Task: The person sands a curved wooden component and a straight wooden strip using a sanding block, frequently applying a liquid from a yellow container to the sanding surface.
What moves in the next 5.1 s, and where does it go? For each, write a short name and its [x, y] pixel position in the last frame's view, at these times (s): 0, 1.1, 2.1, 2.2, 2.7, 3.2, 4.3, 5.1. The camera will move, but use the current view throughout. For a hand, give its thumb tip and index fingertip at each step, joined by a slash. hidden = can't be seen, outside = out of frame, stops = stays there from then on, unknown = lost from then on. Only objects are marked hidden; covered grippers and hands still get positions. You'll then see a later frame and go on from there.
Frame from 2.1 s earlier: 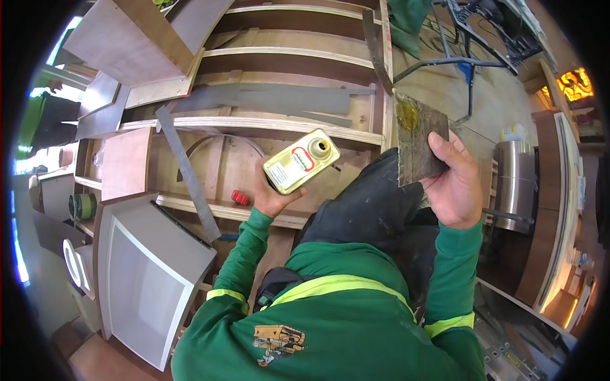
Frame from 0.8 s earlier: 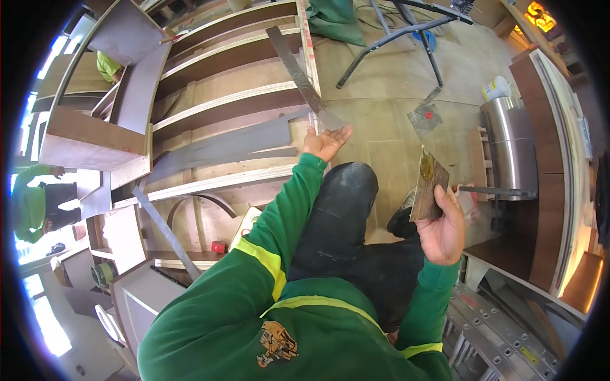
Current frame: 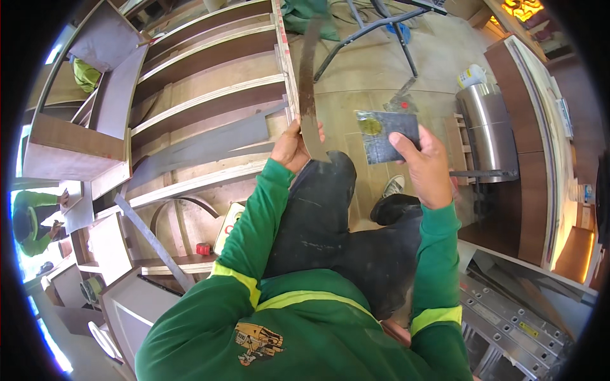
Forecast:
small flat gray-brown spreader: [388, 136] [381, 211] [392, 232] [394, 221] [394, 223] [383, 245] [395, 209] [378, 231]
straight brown laminate strip: [307, 90] [378, 133] [384, 149] [387, 156] [396, 159] [392, 141] [403, 149] [394, 148]
left hand: [294, 115]/[312, 118] [356, 154]/[382, 162] [362, 163]/[388, 172] [365, 166]/[391, 176] [377, 172]/[398, 179] [377, 148]/[401, 161] [381, 160]/[404, 170] [379, 149]/[400, 163]
right hand: [394, 134]/[391, 126] [392, 225]/[386, 205] [402, 249]/[400, 231] [404, 240]/[403, 221] [401, 242]/[402, 223] [394, 262]/[391, 248] [396, 230]/[401, 209] [387, 249]/[385, 231]

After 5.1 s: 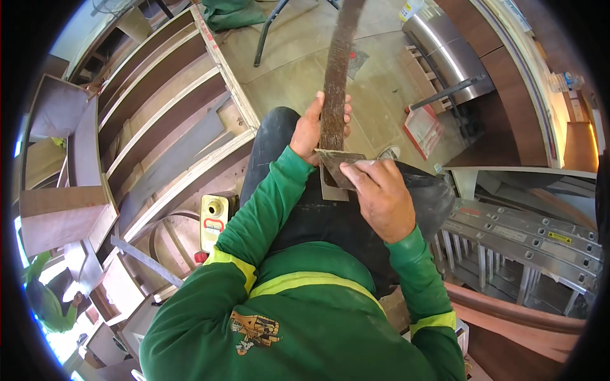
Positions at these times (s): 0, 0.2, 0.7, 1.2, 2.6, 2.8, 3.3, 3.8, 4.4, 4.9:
small flat gray-brown spreader: [341, 168] [332, 176] [325, 176] [320, 180] [356, 154] [330, 155] [361, 147] [353, 151] [364, 151] [347, 182]
straight brown laminate strip: [335, 86] [322, 88] [317, 89] [323, 100] [297, 73] [280, 63] [292, 61] [294, 54] [346, 86] [343, 86]
left hand: [318, 92]/[347, 98] [308, 93]/[337, 94] [303, 92]/[330, 95] [307, 95]/[335, 98] [283, 81]/[301, 53] [270, 77]/[289, 55] [279, 73]/[300, 50] [281, 78]/[305, 50] [326, 64]/[361, 70] [327, 78]/[358, 84]
right hand: [361, 185]/[347, 164] [351, 194]/[337, 175] [343, 195]/[331, 174] [341, 199]/[326, 177] [353, 179]/[360, 156] [333, 184]/[336, 159] [366, 181]/[371, 154] [360, 177]/[362, 159] [390, 170]/[379, 150] [368, 200]/[355, 181]

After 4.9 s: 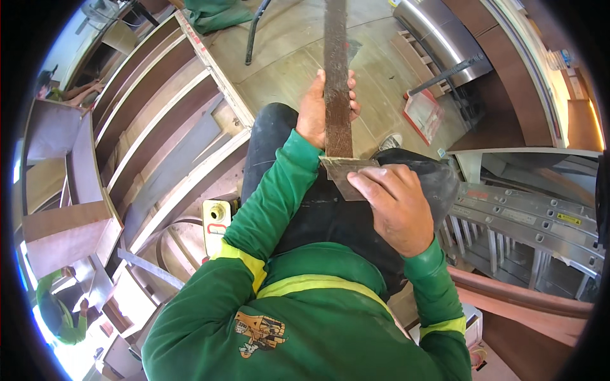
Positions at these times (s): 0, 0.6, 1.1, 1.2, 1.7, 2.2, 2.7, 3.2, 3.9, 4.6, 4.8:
small flat gray-brown spreader: [349, 176] [352, 159] [349, 169] [346, 175] [359, 183] [350, 195] [340, 192] [317, 140] [238, 116] [350, 58] [358, 72]
straight brown laminate strip: [336, 76] [349, 82] [337, 82] [330, 83] [329, 78] [326, 67] [311, 58] [277, 52] [192, 62] [116, 167] [115, 230]
left hand: [319, 69]/[351, 72] [333, 82]/[363, 89] [324, 77]/[354, 80] [317, 77]/[346, 78] [315, 69]/[344, 74] [311, 64]/[339, 67] [295, 56]/[326, 56] [263, 54]/[300, 50] [208, 90]/[242, 75] [142, 175]/[161, 152] [142, 230]/[155, 205]
right hand: [372, 192]/[356, 174] [375, 179]/[358, 157] [372, 188]/[356, 168] [367, 195]/[352, 176] [381, 202]/[366, 182] [376, 212]/[362, 194] [366, 206]/[350, 191] [349, 155]/[326, 137] [270, 127]/[243, 112] [379, 62]/[365, 56] [373, 70]/[360, 67]

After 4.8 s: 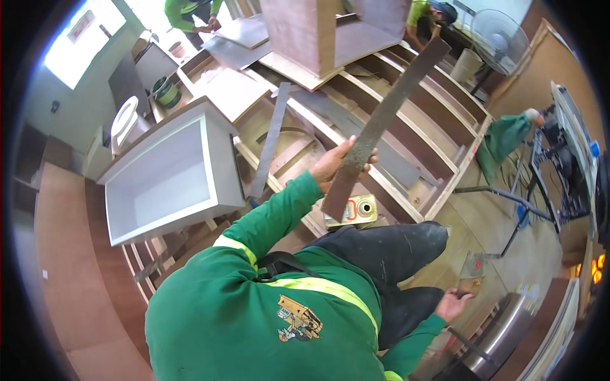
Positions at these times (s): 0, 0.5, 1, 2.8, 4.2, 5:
yellow metal adhesive can: [353, 211] [353, 211] [353, 211] [353, 211] [407, 222] [440, 264]
small flat gray-brown spreader: [469, 287] [464, 288] [464, 294] [477, 313] [442, 256] [430, 280]
straight brown laminate strip: [379, 124] [305, 124] [266, 94] [236, 89] stops
left hand: [352, 136]/[374, 151] [286, 144]/[308, 150] [254, 119]/[273, 118] [310, 222]/[327, 195] [377, 238]/[397, 196] [412, 261]/[449, 244]
right hand: [473, 297]/[473, 287] [467, 297]/[464, 289] [468, 299]/[464, 291] [479, 321]/[481, 313] [453, 257]/[448, 252] [439, 286]/[435, 279]

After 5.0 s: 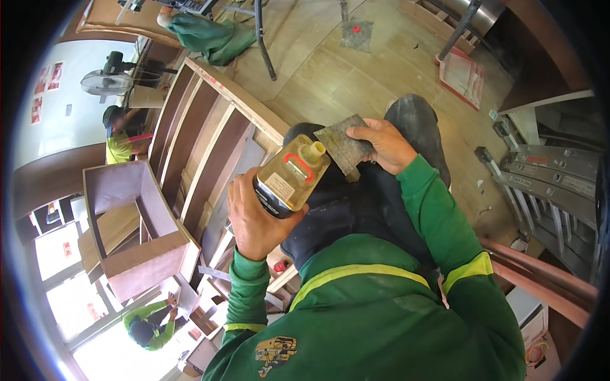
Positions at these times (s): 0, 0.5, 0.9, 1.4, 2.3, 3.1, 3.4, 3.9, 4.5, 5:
yellow metal adhesive can: [292, 176] [294, 172] [295, 173] [295, 173] [292, 180] [265, 232] [235, 239] [228, 265] [256, 229] [271, 243]
small flat gray-brown spreader: [344, 144] [348, 144] [347, 144] [347, 144] [348, 147] [336, 179] [260, 221] [206, 220] [223, 198] [228, 180]
left hand: [299, 205]/[264, 170] [301, 199]/[268, 163] [301, 199]/[271, 164] [301, 200]/[270, 164] [301, 207]/[268, 171] [305, 234]/[259, 225] [281, 237]/[241, 229] [267, 257]/[244, 255] [296, 220]/[270, 230] [316, 234]/[282, 240]
right hand: [351, 130]/[346, 131] [353, 127]/[349, 128] [352, 128]/[349, 129] [352, 129]/[346, 129] [353, 133]/[344, 132] [332, 162]/[327, 166] [241, 205]/[246, 197] [186, 210]/[191, 207] [205, 190]/[208, 186] [210, 169]/[214, 171]

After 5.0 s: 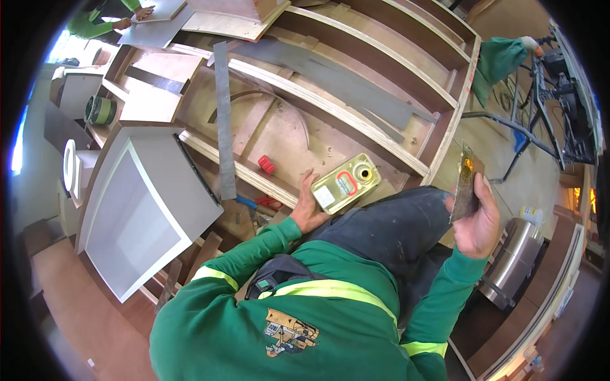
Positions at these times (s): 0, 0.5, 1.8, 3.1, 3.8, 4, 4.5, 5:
yellow metal adhesive can: [345, 184] [359, 179] stops
small flat gray-brown spreader: [466, 185] [485, 209] [488, 288] [467, 272] stops
curved brown laminate strip: [267, 93] [267, 93] [405, 223] [383, 254] [378, 247] [368, 244] [369, 248] [371, 253]
left hand: [335, 206]/[322, 172] [296, 123]/[304, 116] [484, 246]/[474, 246] [449, 244]/[440, 259] [447, 241]/[438, 259] [447, 243]/[439, 260] stops
right hand: [484, 173]/[474, 166] [500, 204]/[491, 193] [491, 296]/[491, 289] [467, 275]/[470, 274] [467, 279]/[469, 279] [465, 277]/[467, 278] [466, 273]/[469, 275] [470, 275]/[472, 276]

